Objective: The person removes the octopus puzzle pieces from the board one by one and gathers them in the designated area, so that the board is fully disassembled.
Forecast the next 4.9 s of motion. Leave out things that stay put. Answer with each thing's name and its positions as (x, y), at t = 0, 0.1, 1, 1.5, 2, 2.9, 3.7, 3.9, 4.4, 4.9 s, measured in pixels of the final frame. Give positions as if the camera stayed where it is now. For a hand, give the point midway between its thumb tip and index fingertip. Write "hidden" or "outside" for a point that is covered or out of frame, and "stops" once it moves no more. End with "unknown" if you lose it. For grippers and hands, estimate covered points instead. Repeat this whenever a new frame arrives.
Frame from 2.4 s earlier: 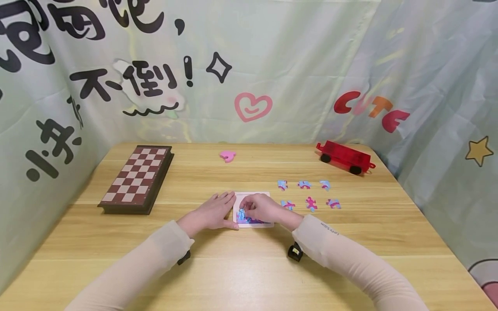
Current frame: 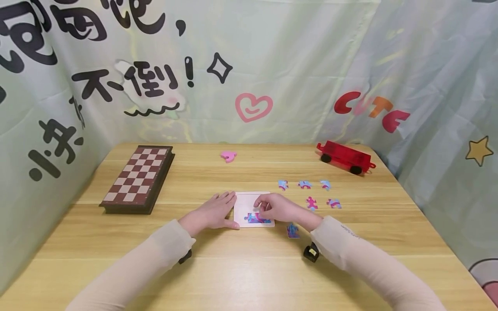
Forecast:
purple and blue edge puzzle piece: (252, 218) (252, 218) (252, 218) (253, 218) (280, 214) (322, 231) stops
right hand: (261, 214) (260, 215) (260, 217) (262, 216) (289, 212) (330, 228) (290, 210) (277, 212) (270, 216) (270, 214)

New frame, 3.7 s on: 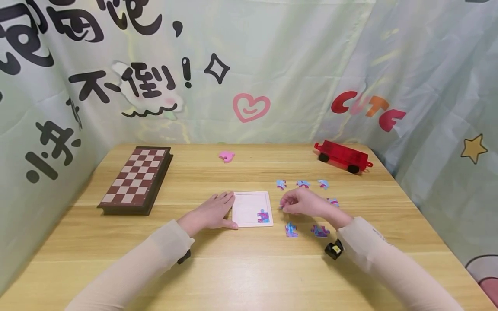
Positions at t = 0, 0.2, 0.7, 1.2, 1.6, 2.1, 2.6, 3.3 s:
pink, purple and blue corner puzzle piece: (263, 217) (263, 217) (264, 217) (264, 217) (263, 216) (267, 212) (315, 211) hidden
right hand: (288, 210) (275, 212) (268, 215) (268, 214) (268, 212) (274, 207) (321, 206) unknown

